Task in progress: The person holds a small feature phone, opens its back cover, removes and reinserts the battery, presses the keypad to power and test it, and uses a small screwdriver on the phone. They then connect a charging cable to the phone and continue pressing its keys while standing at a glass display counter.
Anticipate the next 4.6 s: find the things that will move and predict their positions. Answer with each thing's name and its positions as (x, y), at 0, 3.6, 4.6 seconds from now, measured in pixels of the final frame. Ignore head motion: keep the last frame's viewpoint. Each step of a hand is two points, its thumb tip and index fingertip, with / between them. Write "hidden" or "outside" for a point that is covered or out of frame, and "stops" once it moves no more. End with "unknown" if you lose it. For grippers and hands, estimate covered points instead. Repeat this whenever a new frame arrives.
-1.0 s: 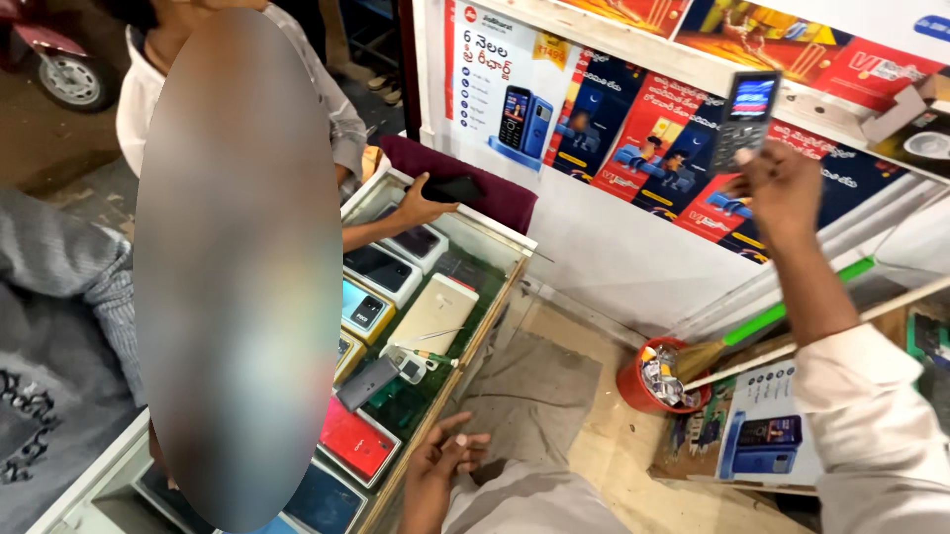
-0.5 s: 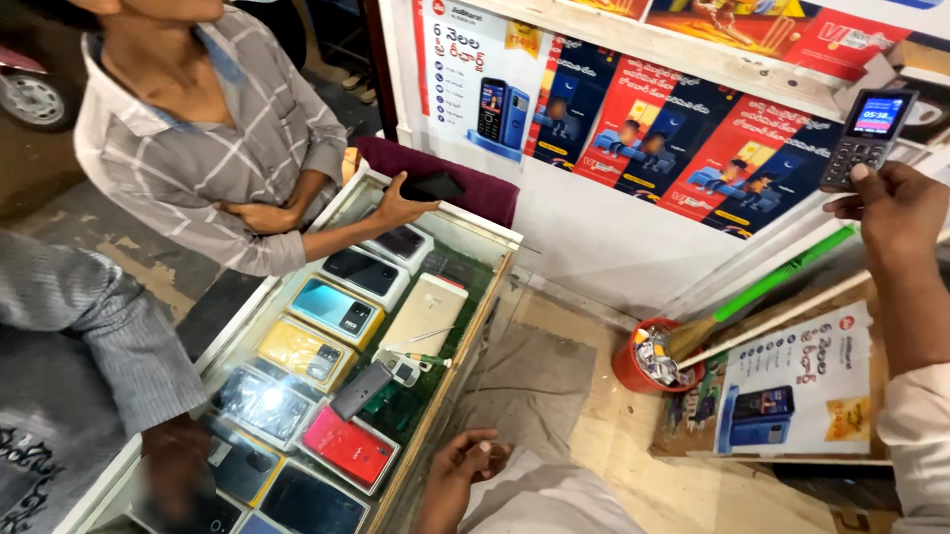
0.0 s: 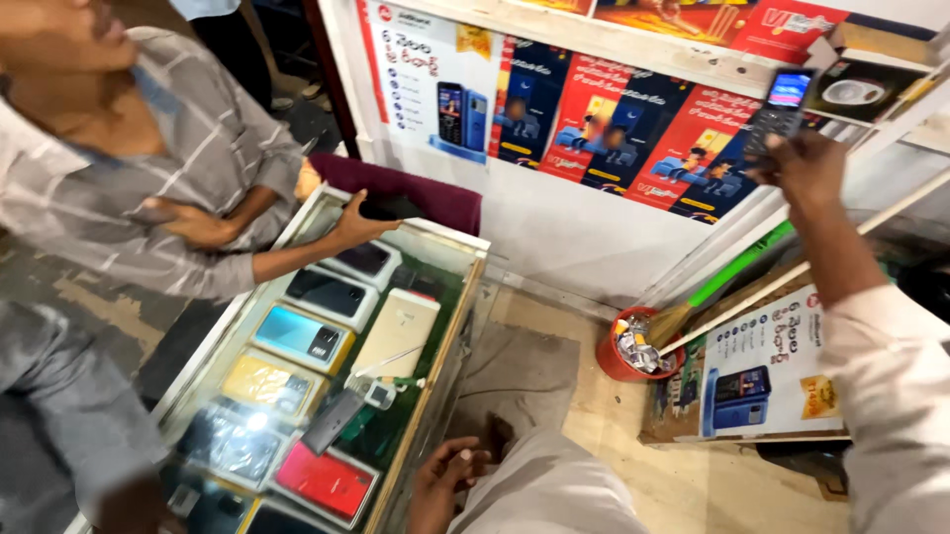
small black keypad feature phone: (778, 119) hidden (497, 308)
left hand: (466, 450)/(473, 444) (525, 314)/(529, 312) (496, 323)/(504, 322)

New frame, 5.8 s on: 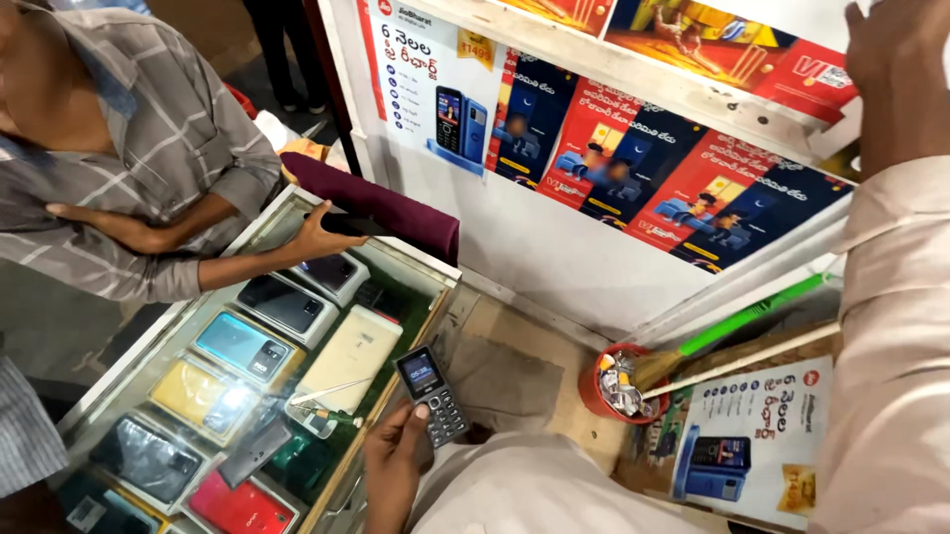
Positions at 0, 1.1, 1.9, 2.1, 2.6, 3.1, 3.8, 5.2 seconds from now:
small black keypad feature phone: (432, 396) (445, 374) outside outside outside outside outside (253, 503)
left hand: (424, 410)/(437, 409) (444, 390)/(450, 390) outside outside outside outside outside outside/(273, 516)
right hand: outside (458, 378)/(450, 384) outside outside outside outside outside (279, 513)/(252, 503)

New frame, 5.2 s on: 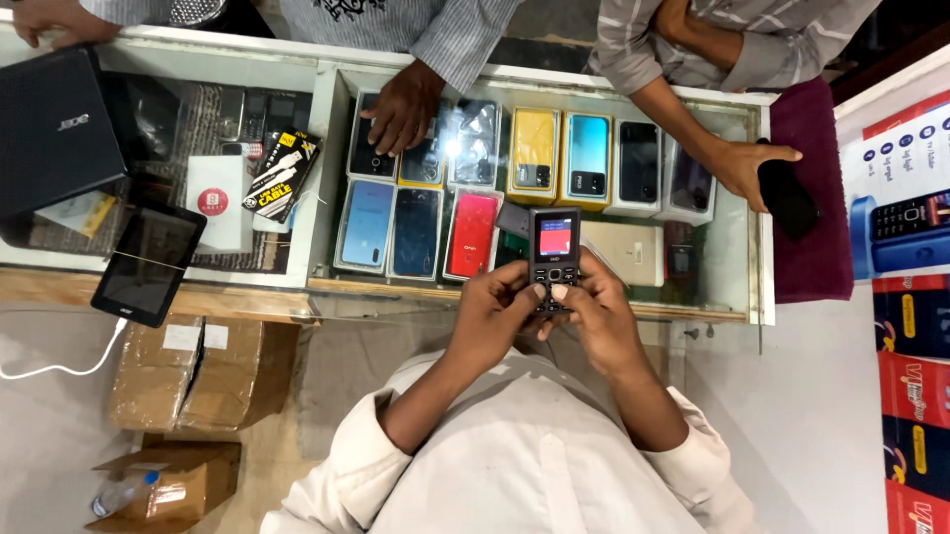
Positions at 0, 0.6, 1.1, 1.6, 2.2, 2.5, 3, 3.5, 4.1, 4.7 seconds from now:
small black keypad feature phone: (555, 260) (552, 272) (575, 293) (561, 277) (499, 224) (490, 213) (496, 206) (503, 209) (502, 210) (509, 225)
left hand: (542, 287)/(554, 281) (538, 305)/(550, 293) (568, 327)/(576, 311) (551, 313)/(557, 295) (487, 265)/(497, 240) (471, 252)/(488, 225) (482, 244)/(492, 219) (483, 228)/(500, 224) (485, 226)/(500, 226) (491, 243)/(501, 244)
right hand: (557, 285)/(547, 257) (565, 298)/(549, 260) (582, 321)/(566, 291) (576, 309)/(555, 274) (496, 257)/(492, 226) (494, 247)/(483, 213) (491, 248)/(491, 209) (491, 243)/(497, 207) (516, 234)/(501, 212) (520, 241)/(505, 221)

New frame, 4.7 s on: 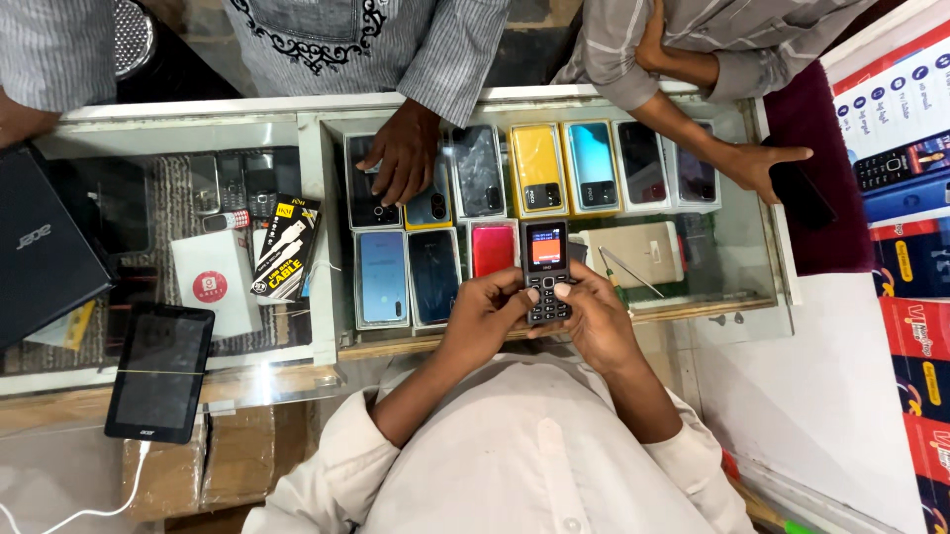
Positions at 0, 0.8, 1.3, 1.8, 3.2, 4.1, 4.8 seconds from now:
small black keypad feature phone: (548, 271) (545, 272) (538, 268) (539, 273) (530, 279) (518, 284) (516, 269)
left hand: (535, 295)/(543, 292) (534, 294)/(543, 289) (529, 291)/(536, 289) (532, 285)/(535, 296) (526, 285)/(523, 307) (509, 292)/(508, 313) (508, 276)/(511, 291)
right hand: (563, 286)/(540, 266) (564, 287)/(538, 265) (549, 280)/(531, 262) (553, 286)/(534, 266) (534, 295)/(521, 270) (535, 286)/(512, 277) (533, 271)/(507, 260)

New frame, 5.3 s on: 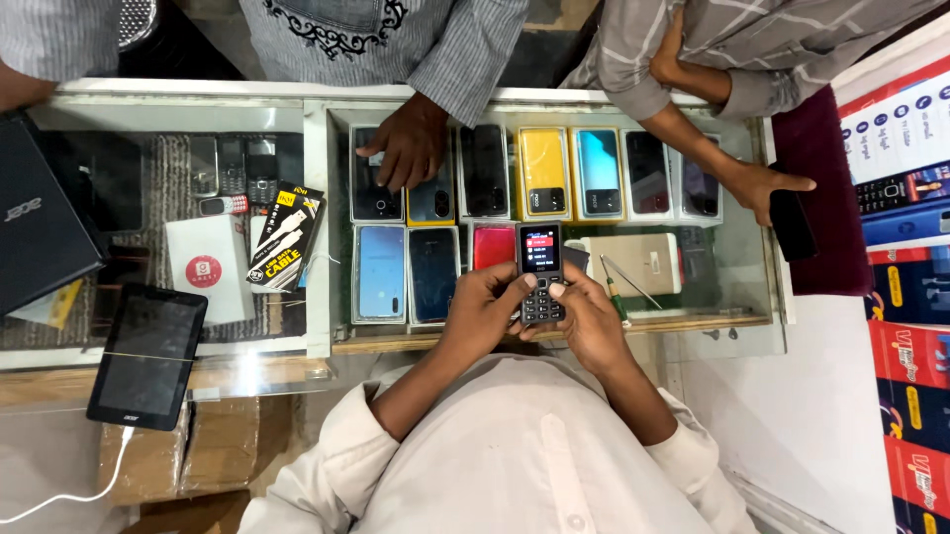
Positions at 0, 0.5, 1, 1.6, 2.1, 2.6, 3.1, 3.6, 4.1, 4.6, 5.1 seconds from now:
small black keypad feature phone: (540, 273) (540, 277) (545, 279) (549, 287) (541, 278) (548, 279) (571, 299) (572, 296) (639, 273) (660, 276) (643, 275)
left hand: (532, 278)/(538, 289) (529, 280)/(535, 290) (536, 288)/(541, 302) (537, 301)/(544, 303) (528, 290)/(535, 293) (537, 302)/(540, 301) (558, 324)/(565, 322) (562, 327)/(571, 312) (636, 300)/(638, 282) (664, 309)/(664, 289) (641, 313)/(642, 288)
right hand: (556, 283)/(531, 264) (558, 291)/(531, 268) (565, 294)/(537, 271) (567, 302)/(542, 276) (558, 291)/(534, 266) (566, 295)/(542, 268) (574, 326)/(560, 297) (581, 318)/(561, 289) (656, 295)/(628, 266) (672, 301)/(646, 275) (667, 304)/(629, 273)

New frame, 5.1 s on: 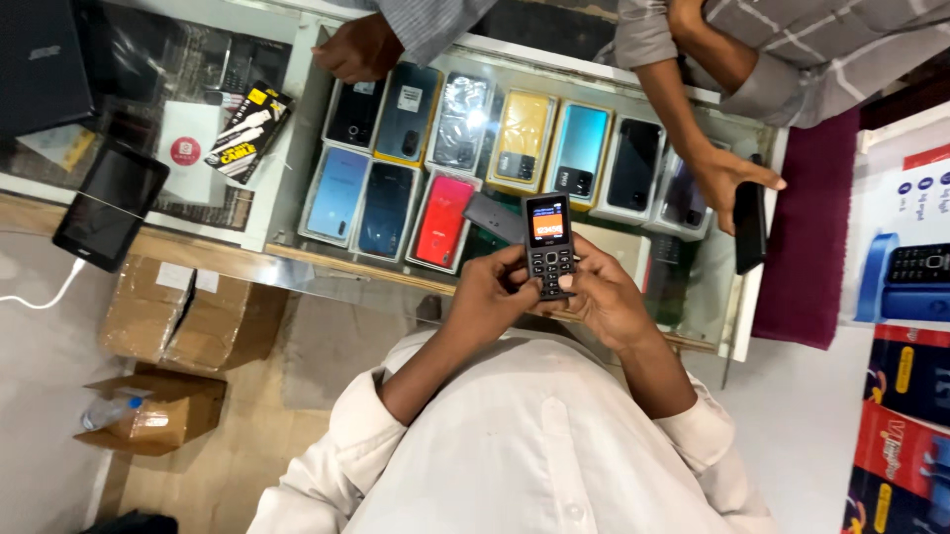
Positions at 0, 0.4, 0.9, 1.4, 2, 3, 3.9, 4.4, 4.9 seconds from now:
small black keypad feature phone: (551, 246) (516, 244) (493, 247) (531, 263) (531, 273) (524, 262) (521, 275) (518, 280) (497, 277)
left hand: (538, 285)/(549, 260) (505, 283)/(516, 260) (484, 295)/(498, 260) (517, 302)/(527, 275) (517, 279)/(530, 294) (507, 270)/(519, 286) (497, 253)/(508, 240) (492, 261)/(507, 251) (478, 260)/(491, 243)
right hand: (562, 280)/(538, 241) (516, 283)/(508, 243) (503, 282)/(481, 242) (531, 312)/(522, 257) (547, 314)/(523, 264) (546, 277)/(513, 249) (545, 271)/(513, 252) (541, 277)/(510, 258) (491, 312)/(508, 280)

